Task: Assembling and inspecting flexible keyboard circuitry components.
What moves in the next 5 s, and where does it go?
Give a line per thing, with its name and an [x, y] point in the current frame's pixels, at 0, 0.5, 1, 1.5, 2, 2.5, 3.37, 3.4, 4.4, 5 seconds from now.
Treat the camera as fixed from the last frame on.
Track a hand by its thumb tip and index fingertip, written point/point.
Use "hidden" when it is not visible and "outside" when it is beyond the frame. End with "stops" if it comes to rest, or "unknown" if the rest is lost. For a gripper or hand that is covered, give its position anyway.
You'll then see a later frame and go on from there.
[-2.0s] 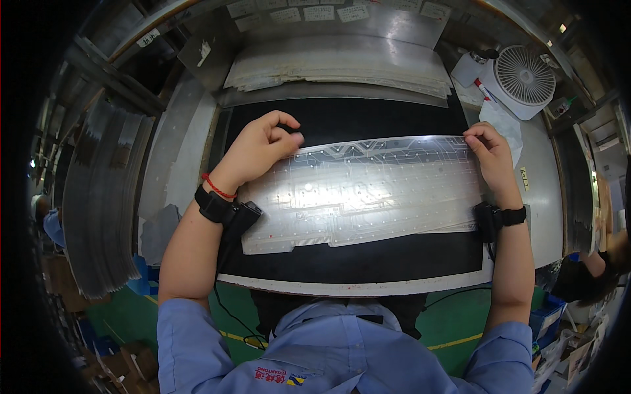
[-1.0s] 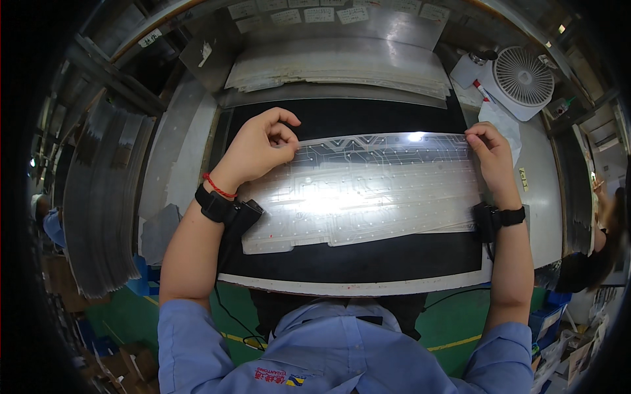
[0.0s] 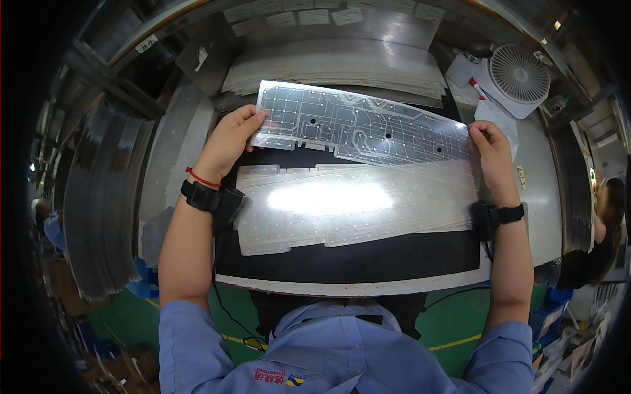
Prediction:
left hand: [262, 113]/[270, 117] [224, 92]/[237, 92] [424, 384]/[427, 372] outside outside outside outside outside outside outside
right hand: [471, 129]/[468, 127] [478, 127]/[476, 111] [450, 146]/[448, 136] [452, 144]/[450, 135] [452, 141]/[449, 133] [456, 146]/[453, 138] [460, 144]/[456, 137] [460, 145]/[456, 138] [454, 142]/[451, 134] [452, 142]/[447, 135]

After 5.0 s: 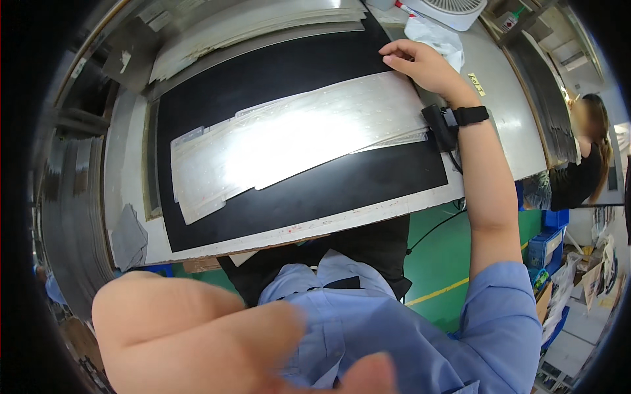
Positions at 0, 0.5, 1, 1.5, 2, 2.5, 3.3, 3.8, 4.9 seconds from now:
transparent keyboard circuit sheet: [296, 135] [296, 135] [296, 135] [296, 135] [296, 135] [300, 135] [301, 123] [299, 121] [308, 116]
left hand: outside/[372, 373] outside/[437, 385] outside/[413, 359] outside/[423, 365] [379, 390]/[422, 354] [366, 393]/[411, 368] [188, 65]/[196, 69] [183, 83]/[191, 86] [247, 125]/[246, 91]
right hand: [386, 61]/[382, 57] [390, 63]/[387, 57] [396, 63]/[391, 57] [391, 61]/[387, 56] [389, 75]/[390, 70] [387, 88]/[389, 77] [393, 69]/[400, 69] [402, 65]/[404, 62] [400, 53]/[400, 50]

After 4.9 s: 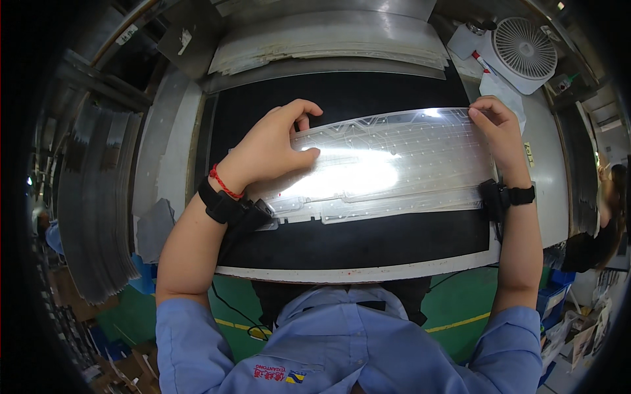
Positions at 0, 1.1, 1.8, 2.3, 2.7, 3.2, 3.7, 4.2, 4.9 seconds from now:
transparent keyboard circuit sheet: [375, 158] [367, 160] [368, 157] [368, 156] [380, 163] [442, 176] [471, 187] [489, 208] [426, 179]
left hand: [313, 155]/[316, 117] [267, 95]/[277, 102] [299, 119]/[297, 120] [279, 97]/[277, 114] [302, 126]/[301, 122] [288, 135]/[284, 135] [449, 391]/[417, 390] outside/[431, 380] [267, 167]/[274, 160]
right hand: [471, 111]/[471, 108] [471, 111]/[470, 107] [472, 111]/[472, 108] [473, 110]/[472, 106] [474, 110]/[473, 107] [472, 108]/[471, 105] [470, 104]/[468, 100] [497, 92]/[477, 104] [480, 99]/[478, 101]

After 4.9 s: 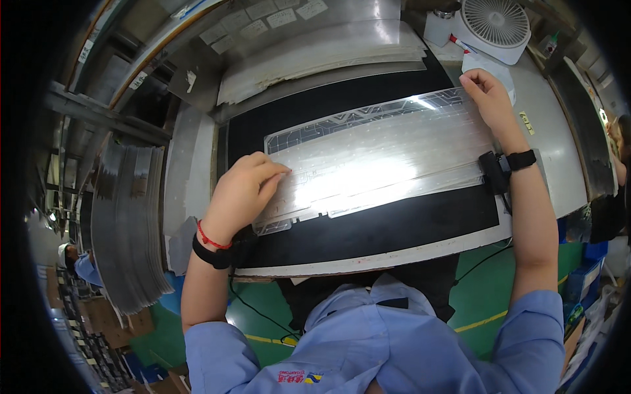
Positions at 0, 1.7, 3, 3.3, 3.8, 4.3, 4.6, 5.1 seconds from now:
transparent keyboard circuit sheet: [373, 148] [370, 148] [367, 153] [371, 146] [353, 143] [344, 144] [359, 146] [357, 145]
white wiping cloth: [491, 72] [491, 72] [491, 72] [491, 72] [487, 74] [358, 136] [328, 143] [322, 141]
left hand: [276, 177]/[282, 170] [335, 307]/[334, 301] [255, 129]/[263, 129] [251, 125]/[262, 127] [256, 125]/[263, 123] [257, 128]/[264, 125] [262, 131]/[268, 131] [260, 133]/[266, 132]
right hand: [462, 80]/[462, 83] [456, 94]/[456, 90] [499, 67]/[495, 66] [499, 77]/[504, 70] [490, 76]/[494, 72] [357, 104]/[373, 102] [318, 176]/[313, 174] [332, 170]/[330, 166]

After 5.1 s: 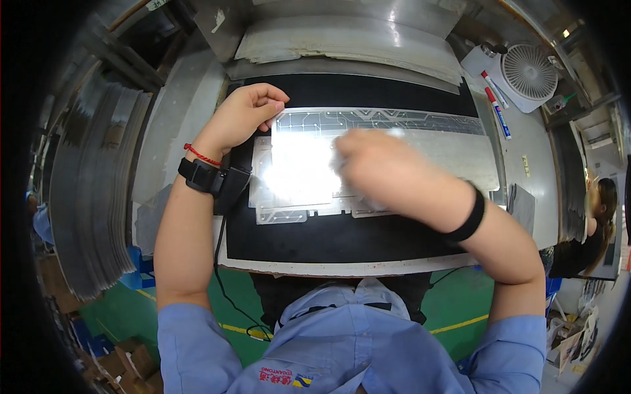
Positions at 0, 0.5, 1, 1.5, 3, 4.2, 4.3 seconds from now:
transparent keyboard circuit sheet: [385, 146] [379, 125] [371, 116] [372, 117] [345, 107] outside outside
white wiping cloth: [389, 138] [526, 150] stops
left hand: [283, 104]/[287, 104] [280, 110]/[282, 115] [273, 93]/[278, 103] [263, 87]/[273, 97] [271, 83]/[288, 98] [258, 71]/[273, 100] [257, 71]/[272, 100]
right hand: [361, 166]/[358, 161] [486, 118]/[490, 93] [473, 148]/[469, 118] [473, 148]/[471, 123] [346, 145]/[346, 112] unknown

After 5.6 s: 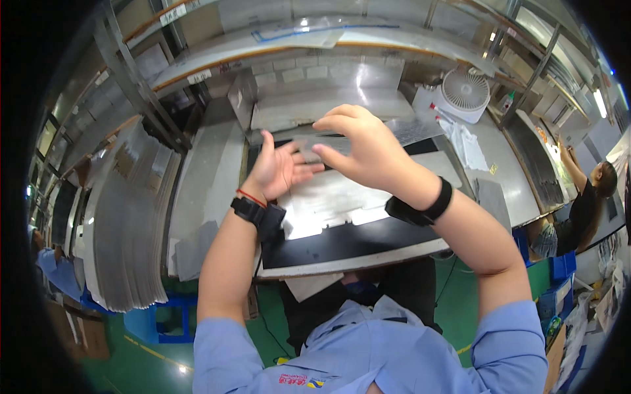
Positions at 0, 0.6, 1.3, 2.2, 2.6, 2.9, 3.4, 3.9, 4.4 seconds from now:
transparent keyboard circuit sheet: [340, 146] [367, 148] [361, 143] [343, 137] hidden hidden hidden hidden hidden
white wiping cloth: [463, 144] [463, 144] [463, 144] [463, 144] [463, 144] [463, 144] [463, 144] [463, 144] [468, 131]
left hand: [264, 128]/[310, 142] [296, 149]/[300, 151] [294, 143]/[293, 149] [265, 136]/[265, 130] [255, 128]/[258, 126] [291, 190]/[291, 175] [296, 175]/[291, 177] stops
right hand: [322, 148]/[321, 128] [408, 393]/outside [401, 384]/outside [464, 319]/[469, 313] [441, 190]/[437, 180] [416, 167]/[409, 153] [421, 170]/[415, 153] [470, 133]/[474, 130] [477, 113]/[477, 115]

